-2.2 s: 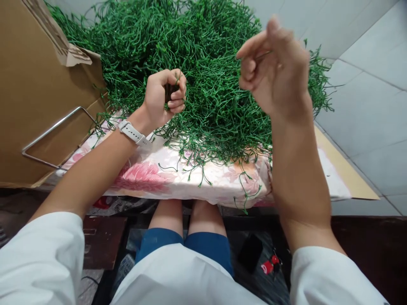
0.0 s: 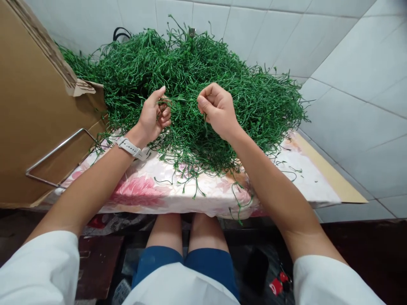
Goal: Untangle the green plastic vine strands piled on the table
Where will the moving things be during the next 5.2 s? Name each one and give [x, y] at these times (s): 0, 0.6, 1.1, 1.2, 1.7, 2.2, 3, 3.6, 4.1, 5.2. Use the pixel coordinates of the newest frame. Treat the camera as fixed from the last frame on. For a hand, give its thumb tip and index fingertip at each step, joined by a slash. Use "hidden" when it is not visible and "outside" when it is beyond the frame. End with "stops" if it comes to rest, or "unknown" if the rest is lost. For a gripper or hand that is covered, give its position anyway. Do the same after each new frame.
small bunch of green plastic vine strands: [167, 103] [165, 94] [183, 95] [184, 93] [186, 100] [195, 111] [185, 111] [179, 122] [172, 120] [162, 116]
left hand: [160, 75]/[166, 105] [165, 87]/[167, 87] [175, 96]/[170, 81] [177, 101]/[171, 83] [184, 101]/[169, 106] [196, 112]/[191, 119] [190, 106]/[185, 114] [190, 99]/[189, 118] [176, 87]/[182, 112] [168, 87]/[165, 109]
right hand: [192, 93]/[201, 102] [183, 107]/[190, 107] [187, 96]/[195, 103] [192, 92]/[198, 98] [198, 101]/[197, 99] [204, 101]/[201, 101] [187, 92]/[191, 108] [203, 71]/[203, 98] [201, 72]/[197, 108] [261, 47]/[236, 78]

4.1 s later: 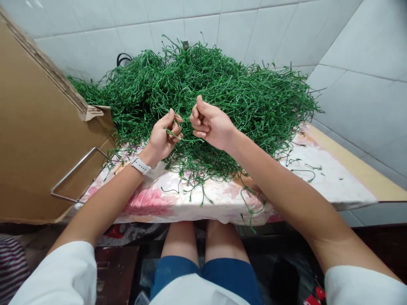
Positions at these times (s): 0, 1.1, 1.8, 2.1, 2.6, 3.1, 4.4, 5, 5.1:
small bunch of green plastic vine strands: [173, 130] [163, 128] [171, 129] [186, 125] [188, 127] [169, 130] [186, 127] [190, 137] [190, 135]
left hand: [173, 100]/[181, 122] [166, 101]/[165, 121] [177, 105]/[176, 124] [190, 121]/[180, 139] [193, 117]/[191, 131] [170, 109]/[173, 120] [189, 113]/[187, 129] [199, 144]/[177, 150] [198, 137]/[179, 148]
right hand: [193, 84]/[195, 117] [251, 50]/[231, 82] [207, 92]/[212, 93] [189, 99]/[184, 120] [201, 86]/[198, 113] [259, 38]/[235, 83] [189, 96]/[197, 110] [190, 131]/[204, 129] [195, 115]/[207, 116]

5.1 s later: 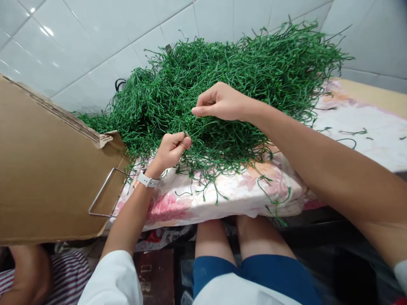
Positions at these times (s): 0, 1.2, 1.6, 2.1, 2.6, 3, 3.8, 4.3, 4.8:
small bunch of green plastic vine strands: [187, 138] [185, 135] [185, 147] [182, 144] [186, 145] [175, 136] [171, 130] [176, 129] [176, 136]
left hand: [195, 138]/[182, 152] [192, 135]/[186, 149] [196, 158]/[189, 160] [185, 154]/[178, 159] [182, 149]/[183, 155] [179, 126]/[178, 141] [190, 129]/[183, 123] [178, 123]/[177, 131] [183, 141]/[180, 139]
right hand: [188, 116]/[200, 114] [176, 116]/[185, 126] [193, 154]/[199, 160] [186, 151]/[194, 155] [188, 145]/[201, 144] [185, 104]/[189, 118] [189, 101]/[193, 112] [179, 116]/[186, 127] [179, 127]/[188, 132]

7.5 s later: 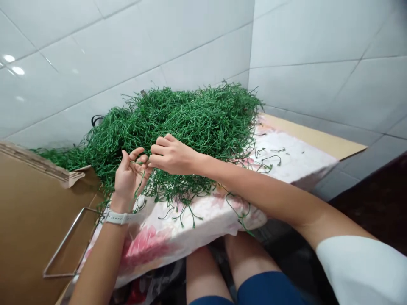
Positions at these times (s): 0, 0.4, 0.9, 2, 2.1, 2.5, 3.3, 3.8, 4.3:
small bunch of green plastic vine strands: [141, 167] [147, 156] [217, 28] hidden hidden hidden hidden hidden hidden
left hand: [121, 151]/[139, 151] [104, 143]/[139, 144] [136, 152]/[155, 158] [152, 154]/[152, 160] [152, 154]/[153, 159] [146, 150]/[146, 160] [130, 156]/[132, 164] [139, 161]/[141, 162] [138, 162]/[140, 161]
right hand: [150, 164]/[157, 163] [153, 151]/[157, 156] [206, 65]/[211, 77] unknown

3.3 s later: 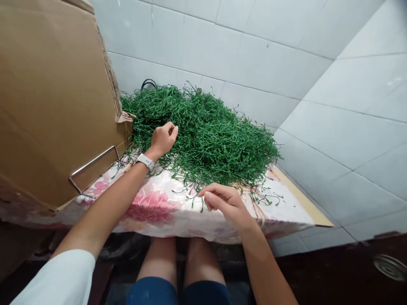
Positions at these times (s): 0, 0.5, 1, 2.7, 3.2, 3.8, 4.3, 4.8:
tangled clump of green plastic vine strands: hidden hidden hidden [262, 66] [263, 67] [263, 68] [207, 57] [179, 97]
left hand: [177, 128]/[174, 136] [176, 137]/[175, 138] [174, 137]/[173, 137] [191, 114]/[182, 95] [193, 128]/[189, 106] [240, 104]/[246, 79] [190, 60]/[197, 44] [181, 107]/[175, 89]
right hand: [206, 195]/[200, 201] [176, 115]/[179, 117] [175, 115]/[171, 113] [272, 38]/[283, 31] unknown

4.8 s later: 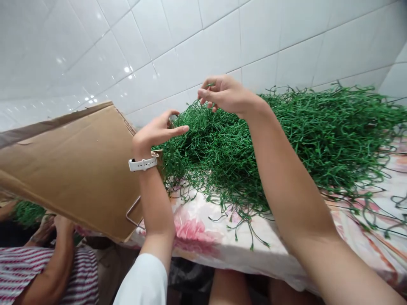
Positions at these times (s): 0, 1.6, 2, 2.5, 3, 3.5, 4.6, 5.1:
tangled clump of green plastic vine strands: [181, 123] [194, 150] [199, 148] [183, 132] [196, 142] [174, 132] [201, 99] [183, 124]
right hand: [189, 93]/[202, 99] [241, 114]/[242, 122] [209, 82]/[214, 80] [197, 120]/[213, 125] [258, 88]/[248, 116] [230, 73]/[229, 101] [201, 78]/[221, 99] [190, 75]/[209, 110]

